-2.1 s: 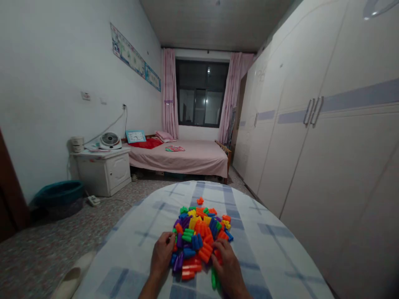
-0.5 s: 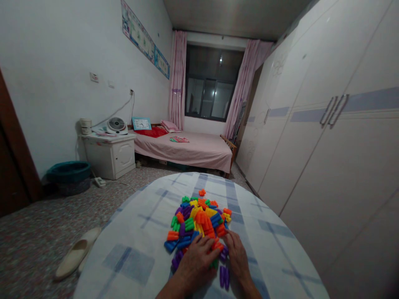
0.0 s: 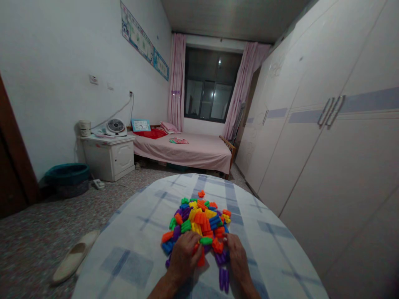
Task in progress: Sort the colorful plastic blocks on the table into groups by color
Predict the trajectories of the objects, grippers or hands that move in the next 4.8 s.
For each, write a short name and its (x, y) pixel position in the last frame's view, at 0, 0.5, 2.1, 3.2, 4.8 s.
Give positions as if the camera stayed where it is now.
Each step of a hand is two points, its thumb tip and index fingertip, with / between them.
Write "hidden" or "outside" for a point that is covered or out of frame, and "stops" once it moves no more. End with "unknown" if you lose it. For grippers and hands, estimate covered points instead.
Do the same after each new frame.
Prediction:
orange plastic block: hidden hidden (227, 251) hidden (243, 237)
small orange plastic block: hidden (228, 193) hidden hidden (258, 242)
orange plastic block: hidden (187, 185) (174, 226) hidden (178, 225)
left hand: (199, 244)/(202, 241) (178, 228)/(178, 219) (182, 228)/(183, 217) (181, 230)/(177, 220) (178, 226)/(176, 219)

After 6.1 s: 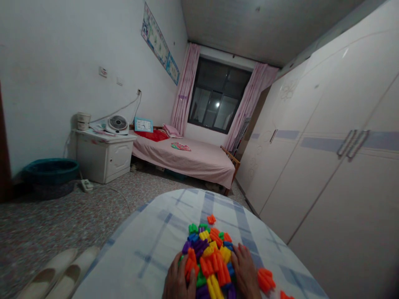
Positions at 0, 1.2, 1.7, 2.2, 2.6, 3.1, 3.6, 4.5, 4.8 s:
orange plastic block: (266, 280) (266, 280) (266, 280) (266, 280) (268, 281) (279, 286) (283, 286) outside outside
blue plastic block: hidden hidden hidden hidden outside outside outside outside (272, 293)
yellow plastic block: hidden hidden (252, 283) (266, 296) (267, 288) (267, 288) (267, 288) (250, 282) (245, 289)
right hand: (234, 258)/(231, 249) (242, 257)/(236, 251) (246, 287)/(241, 275) (259, 292)/(254, 275) (270, 289)/(272, 275) (274, 289)/(271, 275) (278, 288)/(273, 279) outside/(249, 278) (263, 293)/(255, 277)

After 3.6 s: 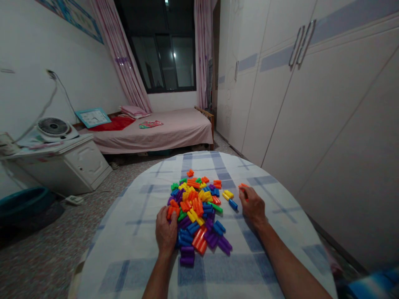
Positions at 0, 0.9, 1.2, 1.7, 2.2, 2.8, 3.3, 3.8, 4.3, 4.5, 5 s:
orange plastic block: (243, 189) (251, 195) stops
orange plastic block: (218, 184) (218, 184) (218, 184) (217, 181) (232, 184) (234, 186) stops
blue plastic block: (233, 204) (229, 203) (233, 197) hidden hidden (241, 193) stops
yellow plastic block: (228, 195) (222, 198) (220, 204) (220, 204) (220, 204) hidden hidden (218, 210) (218, 215) stops
right hand: (241, 192)/(239, 189) (230, 207)/(223, 196) (232, 200)/(227, 194) (218, 188)/(212, 184) (233, 187)/(230, 185) (214, 205)/(210, 197) (215, 206)/(211, 204) (219, 204)/(214, 203) (219, 206)/(212, 206) stops

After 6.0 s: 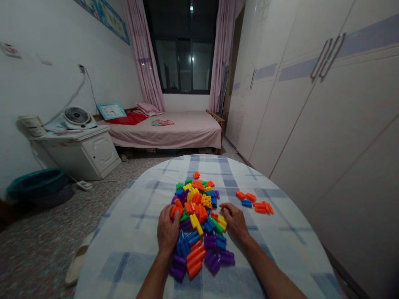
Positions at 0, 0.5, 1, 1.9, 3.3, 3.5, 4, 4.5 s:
orange plastic block: (259, 208) (259, 208) (259, 208) (259, 208) (248, 203) (247, 201) hidden hidden
small orange plastic block: (268, 208) (268, 208) (268, 208) (268, 208) (254, 197) stops
blue plastic block: (246, 203) (246, 203) (246, 203) (224, 207) (221, 210) stops
right hand: (226, 209)/(219, 208) (225, 210)/(219, 208) (227, 208)/(222, 205) (226, 210)/(222, 205) (248, 203)/(250, 197) (248, 201)/(250, 197) (242, 206)/(240, 203) (223, 214)/(219, 210)

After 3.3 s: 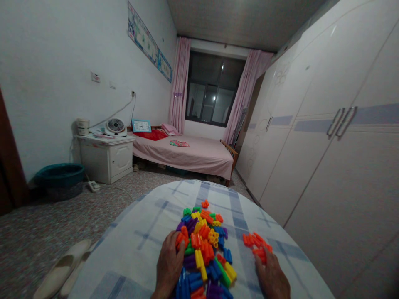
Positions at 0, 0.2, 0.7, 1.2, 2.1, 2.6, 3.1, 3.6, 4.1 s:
blue plastic block: (228, 255) (228, 255) (228, 255) (228, 255) (221, 239) (238, 250) (255, 265) (270, 266) hidden
right hand: (260, 253)/(262, 246) (260, 251)/(261, 247) (253, 256)/(249, 251) (231, 260)/(226, 253) (219, 244)/(219, 228) (240, 253)/(236, 248) (258, 273)/(250, 256) (269, 267)/(269, 266) (256, 248)/(254, 246)

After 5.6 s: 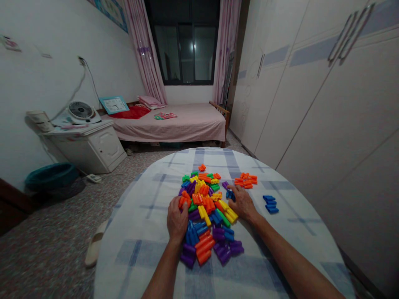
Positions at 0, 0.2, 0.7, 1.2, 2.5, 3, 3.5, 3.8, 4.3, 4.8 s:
blue plastic block: (230, 195) (240, 200) (259, 207) (259, 207) (252, 199) (257, 199) (264, 198) stops
right hand: (232, 199)/(227, 188) (242, 205)/(237, 195) (229, 212)/(228, 210) (220, 218)/(216, 210) (255, 201)/(253, 193) (259, 204)/(252, 197) (242, 207)/(241, 196) (244, 206)/(243, 197) (235, 212)/(231, 204) (236, 209)/(232, 201)

